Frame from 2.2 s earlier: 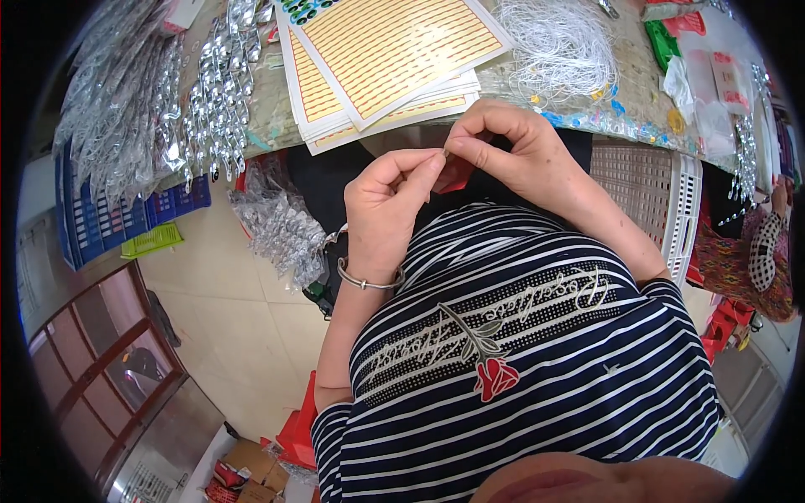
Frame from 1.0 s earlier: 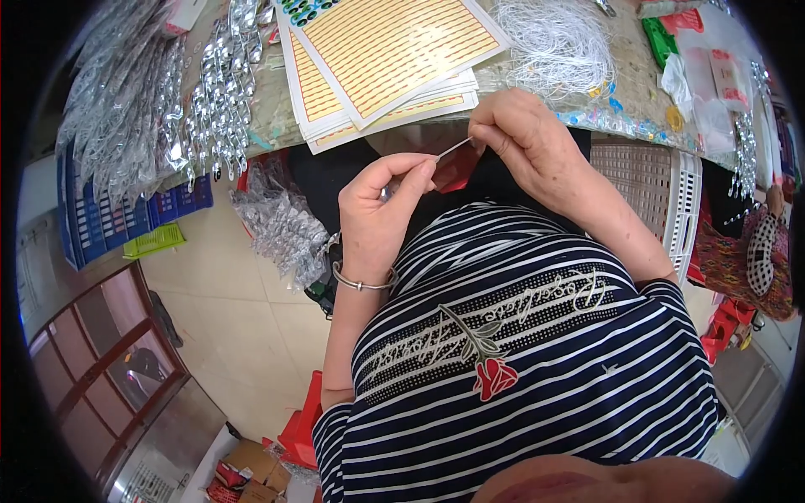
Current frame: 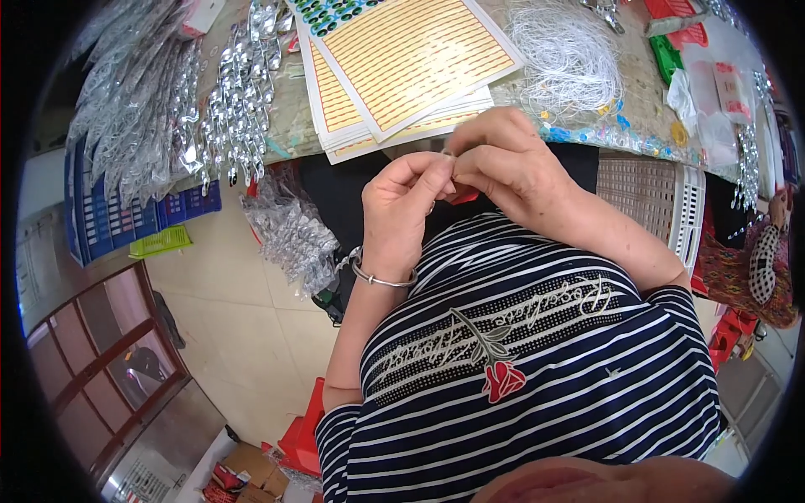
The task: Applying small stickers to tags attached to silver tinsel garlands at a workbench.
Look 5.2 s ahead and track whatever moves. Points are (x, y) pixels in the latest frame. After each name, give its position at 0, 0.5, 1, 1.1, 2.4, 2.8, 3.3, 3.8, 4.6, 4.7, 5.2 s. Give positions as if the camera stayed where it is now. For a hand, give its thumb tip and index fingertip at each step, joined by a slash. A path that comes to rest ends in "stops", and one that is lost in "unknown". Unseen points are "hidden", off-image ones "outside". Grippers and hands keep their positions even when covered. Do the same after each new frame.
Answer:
silver spiral strip: (350, 257) (344, 248) (338, 247) (338, 248) (349, 237) (342, 243) (339, 243) (340, 241) (339, 247) (340, 246) (351, 266)
thin white string: (449, 155) (443, 157) (435, 158) (435, 160) (427, 156) (429, 158) (428, 159) (424, 165) (446, 167) (448, 170) (472, 163)
left hand: (443, 163)/(451, 163) (438, 166)/(442, 161) (433, 167)/(436, 165) (432, 169)/(436, 166) (429, 169)/(431, 163) (424, 170)/(431, 165) (425, 173)/(428, 170) (429, 179)/(432, 173) (439, 179)/(444, 176) (438, 183)/(444, 179) (448, 217)/(454, 189)
right hand: (472, 175)/(465, 167) (451, 152)/(455, 150) (434, 149)/(428, 150) (434, 151)/(426, 153) (445, 160)/(448, 154) (440, 162)/(447, 160) (440, 159)/(439, 162) (434, 171)/(432, 164) (452, 146)/(452, 158) (461, 125)/(465, 138) (509, 63)/(510, 79)

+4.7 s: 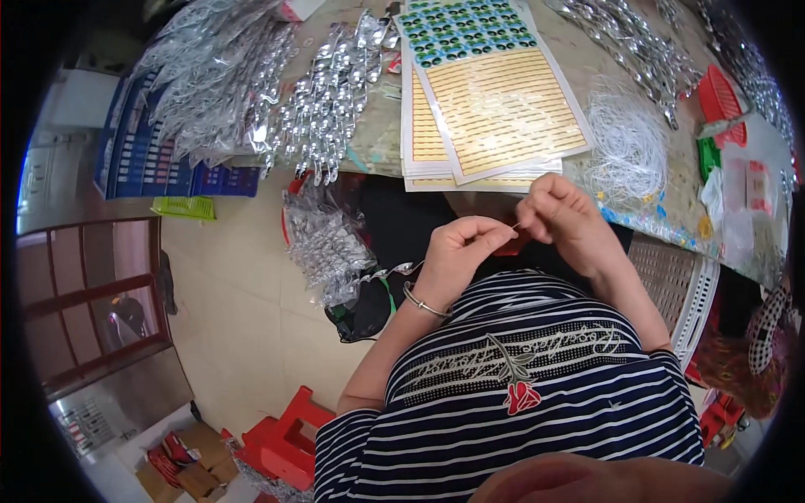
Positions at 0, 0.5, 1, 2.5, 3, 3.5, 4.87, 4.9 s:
silver spiral strip: (400, 269) (401, 290) (371, 180) hidden hidden hidden hidden hidden
silver spiral strip: hidden hidden hidden (454, 138) (437, 151) (469, 203) (464, 169) (465, 170)
thin white string: (517, 226) (537, 225) hidden hidden hidden hidden hidden hidden
thin white string: hidden hidden hidden hidden hidden (593, 72) (524, 132) (526, 129)
left hand: (504, 235)/(508, 233) (501, 267)/(510, 243) (371, 209)/(373, 208) (425, 123)/(391, 76) (436, 177)/(440, 175) (464, 224)/(471, 219) (469, 194)/(461, 160) (468, 196)/(460, 161)
right hand: (539, 191)/(539, 203) (590, 148)/(587, 161) (573, 144)/(562, 148) (524, 184)/(525, 177) (591, 71)/(595, 69) (586, 66)/(590, 68) (527, 145)/(523, 141) (531, 137)/(525, 134)

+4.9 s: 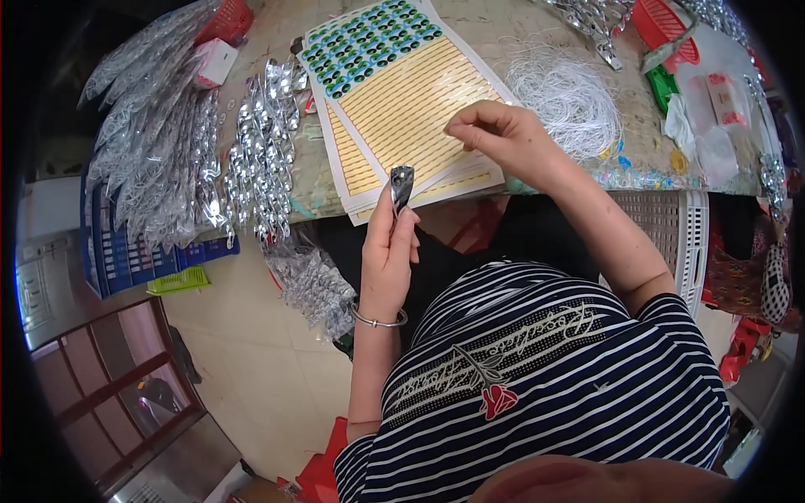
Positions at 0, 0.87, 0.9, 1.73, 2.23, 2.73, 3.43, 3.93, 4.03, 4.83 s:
silver spiral strip: (401, 191) (409, 205) (403, 208) (404, 200) (396, 202) (395, 203) (420, 216) (425, 216) (426, 216) (439, 252)
thin white string: (449, 131) hidden hidden (402, 188) (409, 192) (419, 193) (426, 191) (433, 191) (435, 191) (455, 224)
left hand: (410, 217)/(396, 183) (412, 230)/(403, 198) (410, 232)/(399, 199) (417, 228)/(384, 184) (411, 230)/(378, 188) (411, 232)/(379, 189) (435, 241)/(412, 197) (434, 243)/(422, 196) (432, 244)/(423, 197) (436, 243)/(440, 231)
right hand: (456, 139)/(451, 135) outside outside (432, 197)/(420, 170) (439, 195)/(425, 169) (442, 192)/(429, 165) (435, 198)/(425, 172) (440, 200)/(433, 176) (441, 199)/(435, 184) (435, 225)/(432, 229)

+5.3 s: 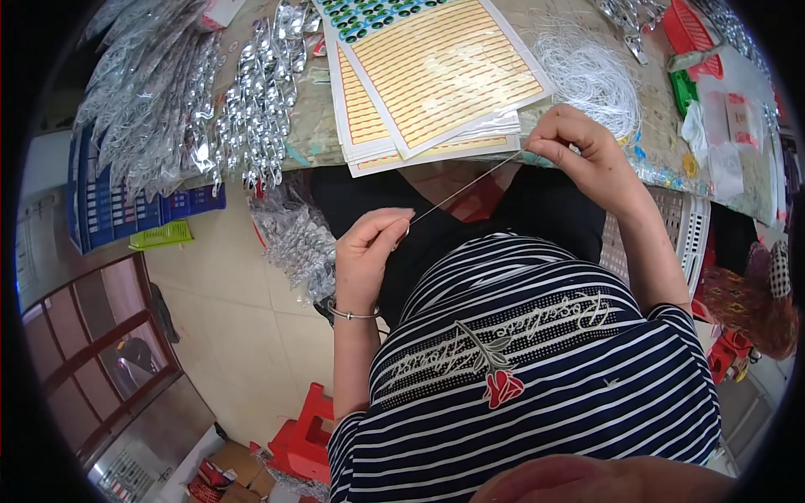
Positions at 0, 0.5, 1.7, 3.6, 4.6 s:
silver spiral strip: (324, 307) (350, 268) (357, 265) stops
thin white string: (465, 187) (457, 172) (458, 173) (466, 172) (470, 172)
left hand: (402, 223)/(407, 216) (445, 188)/(452, 179) (459, 191)/(468, 184) (455, 183)/(463, 178) (459, 185)/(466, 176)
right hand: (535, 151)/(536, 150) (480, 160)/(480, 159) (472, 164)/(462, 160) (480, 162)/(466, 163) (483, 164)/(472, 162)

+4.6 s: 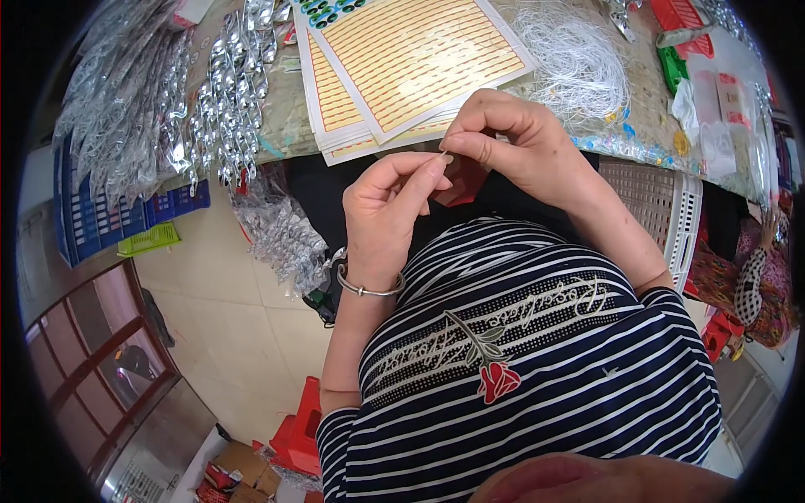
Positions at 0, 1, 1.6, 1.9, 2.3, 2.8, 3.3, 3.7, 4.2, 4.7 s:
thin white string: (445, 153) (413, 151) (437, 161) (432, 159) (426, 156) (430, 158) (426, 157) (422, 159) (435, 168) (439, 163)
left hand: (434, 167)/(441, 158) (418, 167)/(425, 158) (432, 175)/(438, 172) (429, 174)/(435, 169) (430, 173)/(430, 168) (434, 177)/(432, 167) (424, 171)/(430, 168) (422, 173)/(425, 167) (433, 177)/(435, 169) (434, 176)/(436, 167)
right hand: (458, 143)/(447, 143) (445, 180)/(438, 172) (443, 150)/(445, 158) (440, 144)/(433, 151) (452, 162)/(446, 154) (450, 171)/(447, 161) (444, 164)/(447, 160) (442, 160)/(436, 160) (438, 156)/(434, 161) (443, 147)/(432, 158)

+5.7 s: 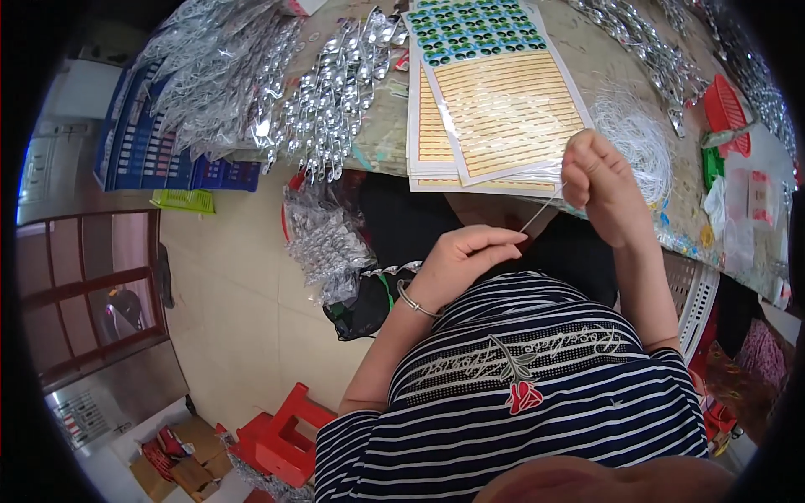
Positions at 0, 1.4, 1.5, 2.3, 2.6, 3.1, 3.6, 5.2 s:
silver spiral strip: hidden hidden (661, 88) (512, 191) (519, 209) (511, 214) (498, 209) (475, 234)
thin white string: hidden hidden hidden hidden hidden (577, 100) (589, 97) (509, 234)
left hand: (507, 254)/(518, 238) (331, 110)/(317, 83) (338, 118)/(323, 92) (523, 196)/(514, 146) (508, 219)/(512, 203) (504, 227)/(513, 226) (492, 230)/(495, 216) (496, 247)/(498, 242)
right hand: (576, 143)/(572, 161) (639, 87)/(648, 74) (642, 88)/(650, 75) (532, 199)/(530, 182) (550, 193)/(560, 184) (566, 105)/(565, 95) (574, 100)/(576, 97) (524, 252)/(524, 247)

